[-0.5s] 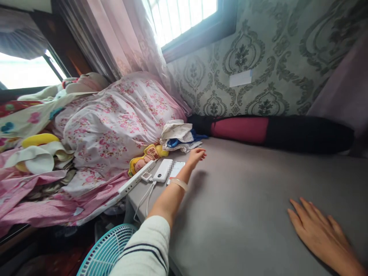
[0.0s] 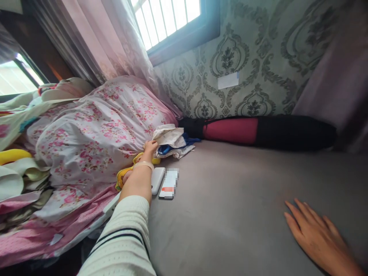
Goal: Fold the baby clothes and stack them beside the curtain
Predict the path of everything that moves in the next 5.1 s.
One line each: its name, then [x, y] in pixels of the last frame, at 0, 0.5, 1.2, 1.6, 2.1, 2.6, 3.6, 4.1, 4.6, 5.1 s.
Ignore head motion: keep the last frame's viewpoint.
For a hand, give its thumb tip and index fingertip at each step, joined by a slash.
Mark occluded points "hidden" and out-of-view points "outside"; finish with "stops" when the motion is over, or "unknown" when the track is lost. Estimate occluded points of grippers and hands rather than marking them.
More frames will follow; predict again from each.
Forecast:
white baby shirt with blue trim: [170, 137] [173, 135] [203, 148] [240, 159] [274, 173] [284, 194] [291, 188] [296, 189] [283, 186] [279, 188]

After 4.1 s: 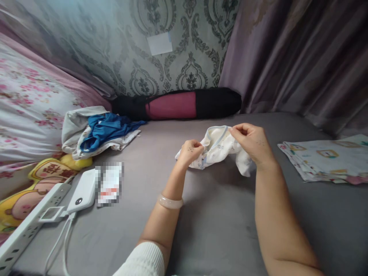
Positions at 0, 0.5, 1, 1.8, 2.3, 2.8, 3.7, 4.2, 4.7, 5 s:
white baby shirt with blue trim: [219, 147] [211, 148] [206, 151] [210, 143] [215, 161] [218, 151] [210, 140] [210, 143] [216, 201] [205, 192]
left hand: [203, 149]/[203, 150] [184, 132]/[187, 133] [184, 129]/[182, 129] [185, 116]/[181, 117] [187, 119]/[183, 119] unknown
right hand: [228, 128]/[230, 132] [231, 129]/[233, 133] [234, 137]/[232, 139] [254, 117]/[246, 120] [257, 124]/[246, 127] [262, 119]/[249, 122] [249, 103]/[246, 107] [246, 102]/[242, 105] [266, 131]/[257, 133] [225, 147]/[225, 149]

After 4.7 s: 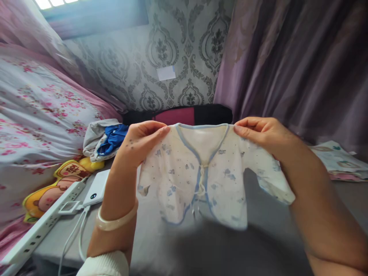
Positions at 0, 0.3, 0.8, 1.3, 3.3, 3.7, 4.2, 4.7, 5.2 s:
white baby shirt with blue trim: [204, 175] [201, 186] [201, 180] [201, 171] [201, 165] [199, 161] [202, 163] stops
left hand: [172, 130]/[171, 133] [181, 148]/[181, 151] [186, 150]/[185, 149] [188, 144]/[186, 144] [158, 152]/[157, 148] [201, 178]/[199, 174] [183, 181]/[179, 168] [174, 179]/[175, 176] [170, 181]/[173, 175]
right hand: [232, 129]/[231, 133] [217, 149]/[218, 151] [213, 151]/[213, 152] [212, 146]/[212, 147] [241, 149]/[238, 145] [203, 178]/[202, 174] [230, 174]/[223, 164] [229, 184]/[227, 175] [234, 185]/[229, 176]

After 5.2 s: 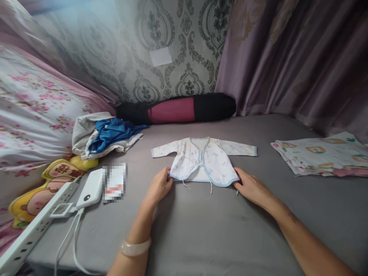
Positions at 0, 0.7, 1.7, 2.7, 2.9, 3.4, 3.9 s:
left hand: [169, 180]/[173, 173] [195, 173]/[195, 171] [201, 170]/[203, 166] [199, 166]/[195, 162] [198, 169]/[196, 162] [198, 165]/[198, 158] [230, 170]/[224, 159]
right hand: [238, 182]/[233, 173] [207, 172]/[205, 167] [209, 160]/[207, 158] [206, 166]/[201, 165] [228, 164]/[230, 159] [236, 160]/[237, 163] [253, 147]/[251, 146]

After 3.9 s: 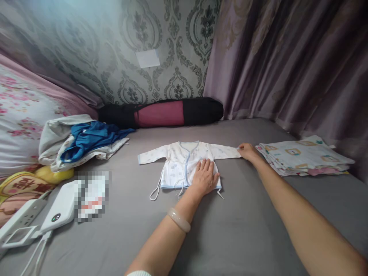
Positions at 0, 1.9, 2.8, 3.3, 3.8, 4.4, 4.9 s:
left hand: [219, 174]/[213, 163] [165, 172]/[163, 173] [181, 164]/[185, 165] [182, 159]/[184, 161] [184, 165]/[184, 158] [160, 159]/[161, 161] [160, 194]/[153, 192]
right hand: [239, 150]/[237, 149] [189, 154]/[190, 155] [189, 157]/[191, 150] [189, 161]/[185, 155] [194, 165]/[194, 155] [184, 194]/[179, 180] [178, 211]/[169, 201]

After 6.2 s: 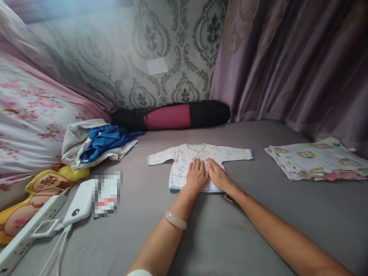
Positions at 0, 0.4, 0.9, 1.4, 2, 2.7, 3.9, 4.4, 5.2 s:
left hand: [208, 172]/[203, 162] [211, 172]/[204, 162] [212, 171]/[202, 159] [207, 167]/[199, 158] [204, 168]/[197, 158] [193, 167]/[193, 160] [194, 168]/[186, 159] [192, 168]/[184, 161] [202, 172]/[202, 166]
right hand: [209, 163]/[204, 159] [203, 148]/[200, 148] [206, 143]/[205, 143] [192, 141]/[190, 142] [186, 142]/[186, 143] [197, 167]/[198, 158] [207, 173]/[209, 162] [199, 181]/[199, 168] [211, 158]/[212, 153]

